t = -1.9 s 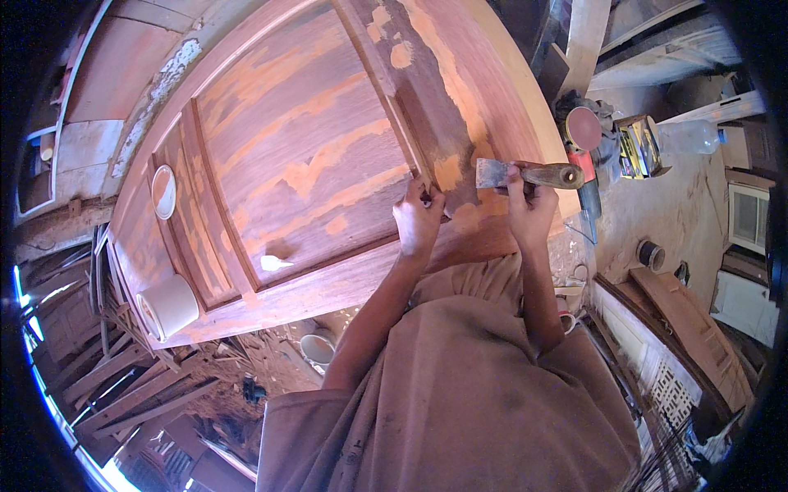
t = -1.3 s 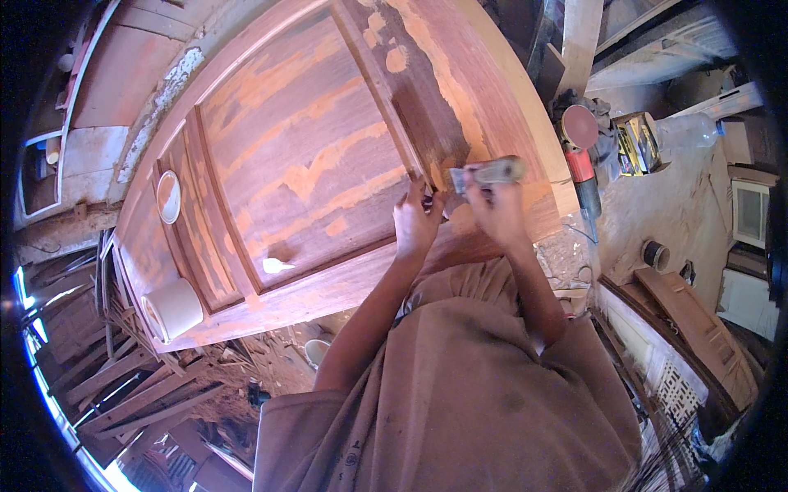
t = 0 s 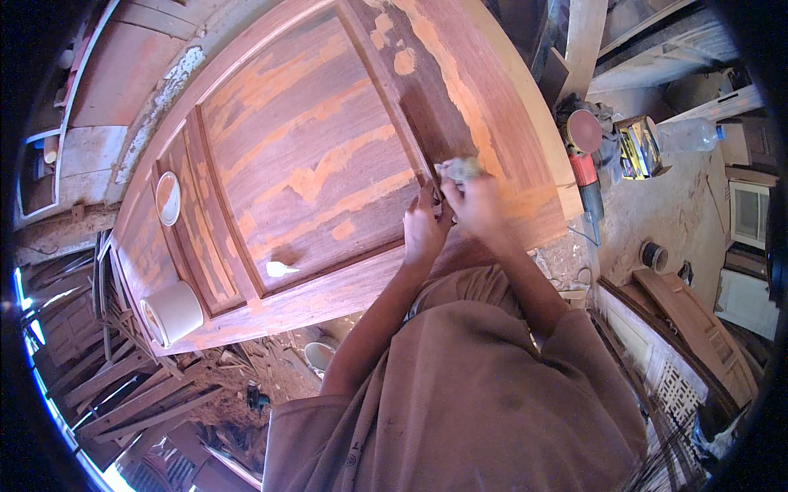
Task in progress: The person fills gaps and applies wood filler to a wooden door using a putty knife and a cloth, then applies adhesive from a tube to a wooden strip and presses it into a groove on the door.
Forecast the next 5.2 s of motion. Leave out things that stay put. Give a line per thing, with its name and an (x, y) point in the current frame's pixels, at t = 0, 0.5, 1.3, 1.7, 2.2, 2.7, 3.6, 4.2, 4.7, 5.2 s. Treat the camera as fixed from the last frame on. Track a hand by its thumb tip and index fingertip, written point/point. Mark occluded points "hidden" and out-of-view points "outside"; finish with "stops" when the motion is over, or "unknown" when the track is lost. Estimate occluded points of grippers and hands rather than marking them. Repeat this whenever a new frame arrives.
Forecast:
putty knife with worn handle: (456, 170) (515, 162) (521, 156) stops
flat wooden strip: (417, 150) (415, 152) (418, 169) (418, 172) (418, 171) (423, 172) (378, 175) (325, 213) stops
small white glue bottle: (278, 269) (278, 269) (278, 269) (278, 269) (278, 269) (278, 269) (278, 269) (278, 269) (278, 269) (412, 270)
small white conical glue cap: (293, 271) (293, 271) (293, 271) (293, 271) (293, 271) (293, 271) (293, 271) (293, 271) (292, 266) (409, 267)
left hand: (447, 206)/(432, 180) (442, 203)/(429, 184) (442, 204)/(429, 186) (446, 208)/(429, 187) (450, 212)/(429, 186) (450, 216)/(427, 189) (380, 243)/(370, 223) (354, 253)/(338, 244) (293, 273)/(283, 256) (411, 279)/(397, 254)
right hand: (441, 179)/(444, 172) (514, 166)/(514, 178) (406, 149)/(414, 147) (406, 149)/(418, 146) (407, 150)/(417, 145) (407, 148)/(420, 145) (410, 130)/(427, 136) (609, 180)/(604, 186) (569, 173)/(565, 177) (429, 276)/(420, 258)

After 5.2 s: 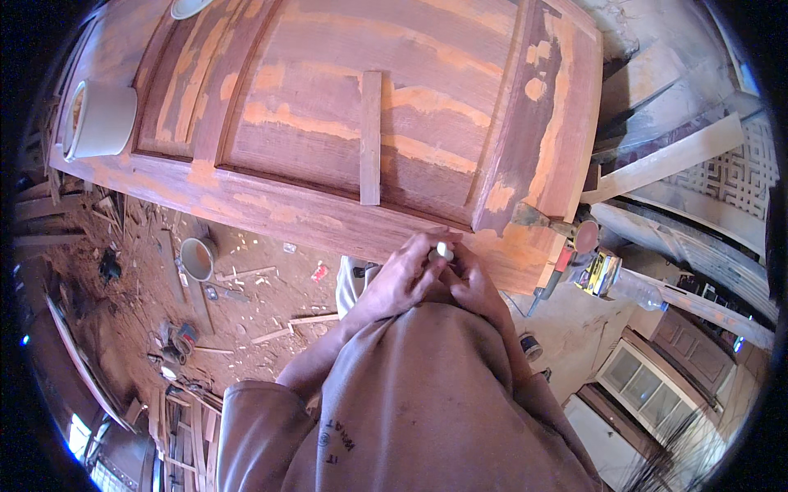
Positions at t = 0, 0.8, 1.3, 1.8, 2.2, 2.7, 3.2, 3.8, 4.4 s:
small white glue bottle: (445, 252) (424, 243) (502, 223) (499, 220) stops
small white conical glue cap: (441, 247) (410, 222) (248, 191) (252, 180) stops
left hand: (433, 258)/(437, 228) (415, 227)/(429, 225) (253, 188)/(267, 179) (253, 178)/(257, 173) stops
right hand: (433, 263)/(431, 241) (425, 256)/(421, 238) (500, 225)/(501, 222) (497, 221)/(499, 221) stops

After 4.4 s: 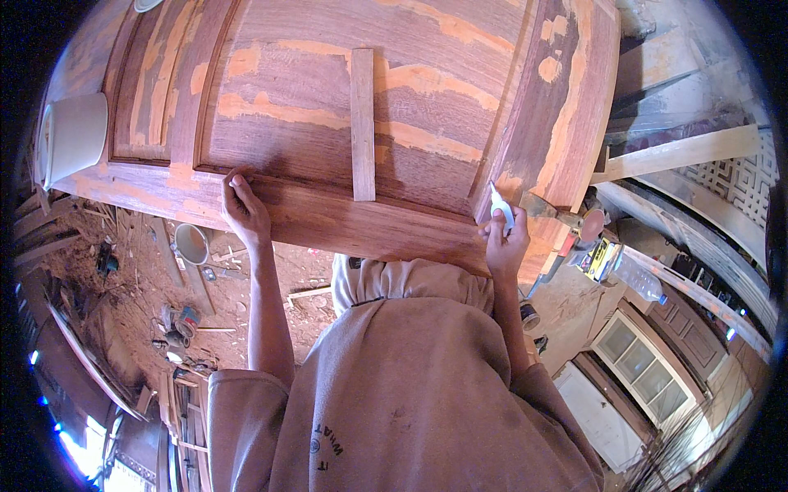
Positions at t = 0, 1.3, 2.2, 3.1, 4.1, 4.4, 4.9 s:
small white glue bottle: (501, 209) (501, 209) (501, 207) (502, 205) (546, 183) (524, 173) (522, 167)
right hand: (498, 210)/(499, 210) (497, 210)/(500, 210) (498, 207)/(499, 208) (498, 205)/(499, 205) (544, 183)/(545, 177) (521, 176)/(523, 167) (516, 173)/(519, 161)

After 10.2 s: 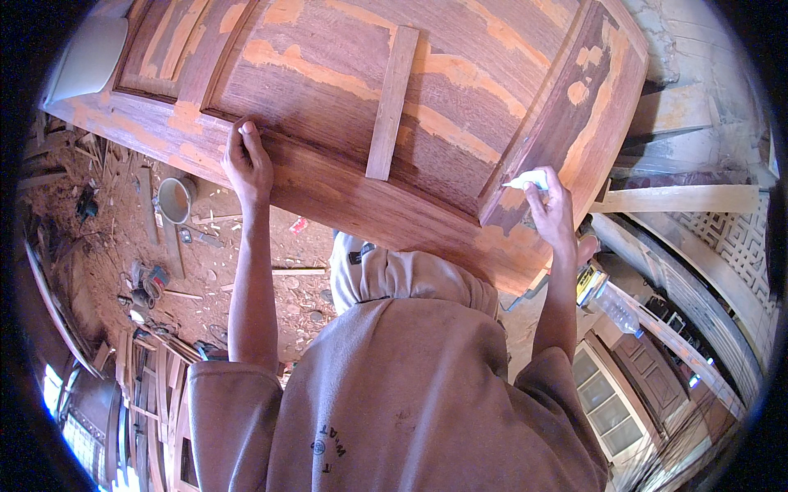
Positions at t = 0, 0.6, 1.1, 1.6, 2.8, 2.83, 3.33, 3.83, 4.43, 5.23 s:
small white glue bottle: (531, 181) (531, 182) (533, 178) (536, 178) (521, 228) (516, 228) (506, 252) (502, 260) (477, 256) (301, 134)
small white conical glue cap: (241, 130) (241, 130) (241, 130) (242, 130) (246, 140) (245, 140) (489, 199) (480, 228) (472, 223) (358, 146)
left hand: (246, 123)/(253, 122) (246, 122)/(253, 125) (246, 123)/(253, 126) (246, 123)/(253, 120) (238, 132)/(255, 122) (236, 133)/(256, 121) (506, 187)/(529, 179) (500, 231)/(499, 222) (493, 244)/(489, 233) (280, 130)/(284, 114)
right hand: (528, 182)/(530, 178) (527, 184)/(529, 179) (531, 179)/(534, 174) (532, 178)/(534, 173) (531, 230)/(520, 216) (526, 233)/(514, 218) (512, 258)/(501, 243) (492, 254)/(494, 241) (495, 242)/(476, 235) (572, 220)/(569, 221)

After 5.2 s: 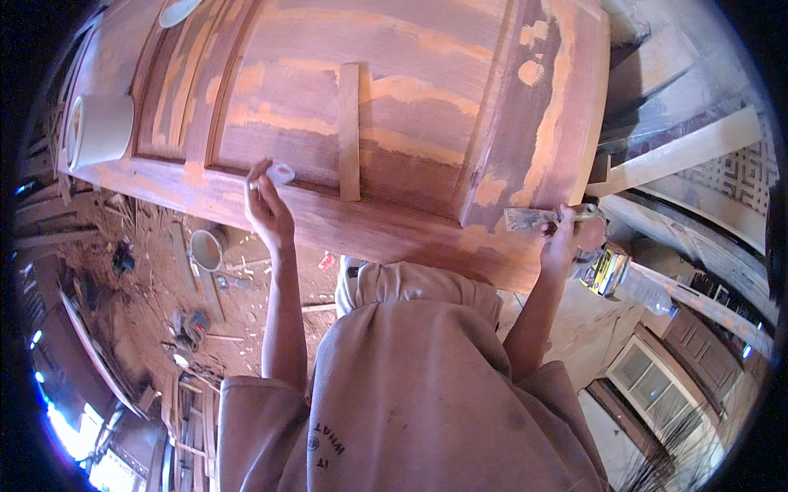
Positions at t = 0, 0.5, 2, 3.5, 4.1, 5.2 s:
putty knife with worn handle: (550, 218) (490, 226) (487, 206) (484, 209) (486, 205) (487, 202)
small white glue bottle: (280, 175) (280, 151) stops
small white conical glue cap: (329, 176) (268, 153) (267, 161) stops
left hand: (263, 175)/(265, 161) (289, 155)/(260, 143) (463, 233)/(468, 191) (463, 235)/(469, 194) stops
right hand: (565, 203)/(563, 206) (483, 231)/(492, 218) (475, 199)/(478, 183) (473, 202)/(477, 188) (476, 200)/(481, 185) (479, 199)/(483, 182)

